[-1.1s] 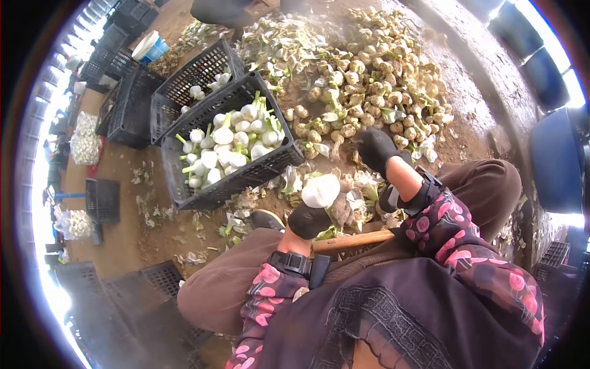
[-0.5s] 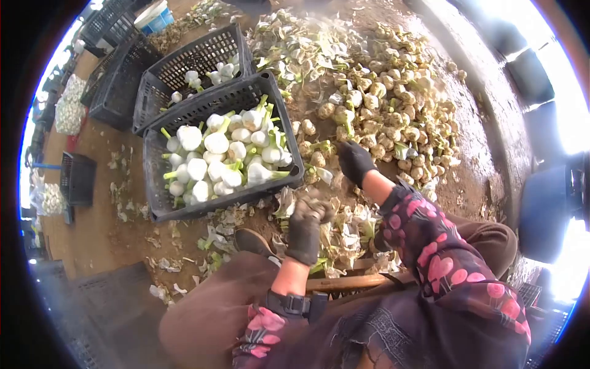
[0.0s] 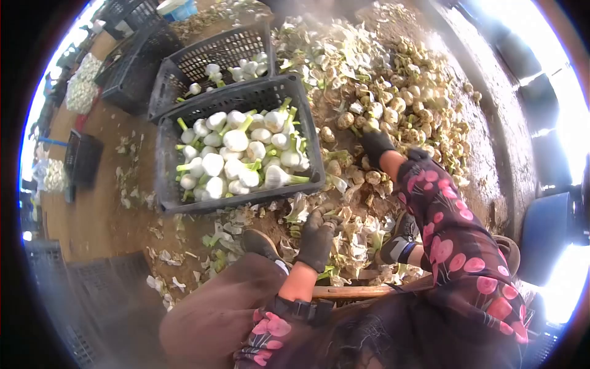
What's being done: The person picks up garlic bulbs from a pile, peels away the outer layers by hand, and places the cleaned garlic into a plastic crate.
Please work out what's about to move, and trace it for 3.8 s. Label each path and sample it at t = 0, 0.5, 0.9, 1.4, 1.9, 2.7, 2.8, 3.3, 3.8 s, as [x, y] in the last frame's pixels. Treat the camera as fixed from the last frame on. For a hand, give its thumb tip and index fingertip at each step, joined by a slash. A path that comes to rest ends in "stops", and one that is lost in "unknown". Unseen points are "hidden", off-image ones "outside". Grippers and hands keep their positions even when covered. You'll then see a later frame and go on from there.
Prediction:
garlic bulb with green stem: [370, 130] [376, 226] [381, 247] [385, 241] [384, 236] [386, 234] [388, 228] [370, 230] [384, 242]
left hand: [331, 224]/[332, 207] [361, 217]/[359, 214] [344, 225]/[366, 240] [365, 247]/[373, 234] [363, 240]/[371, 214] [344, 258]/[341, 233] [345, 250]/[337, 219] [367, 248]/[362, 213] [372, 267]/[384, 233]
right hand: [369, 158]/[362, 142] [373, 242]/[378, 201] [380, 265]/[381, 223] [378, 261]/[385, 222] [394, 247]/[388, 214] [403, 230]/[389, 216] [397, 226]/[389, 209] [386, 237]/[391, 227] [381, 212]/[383, 209]

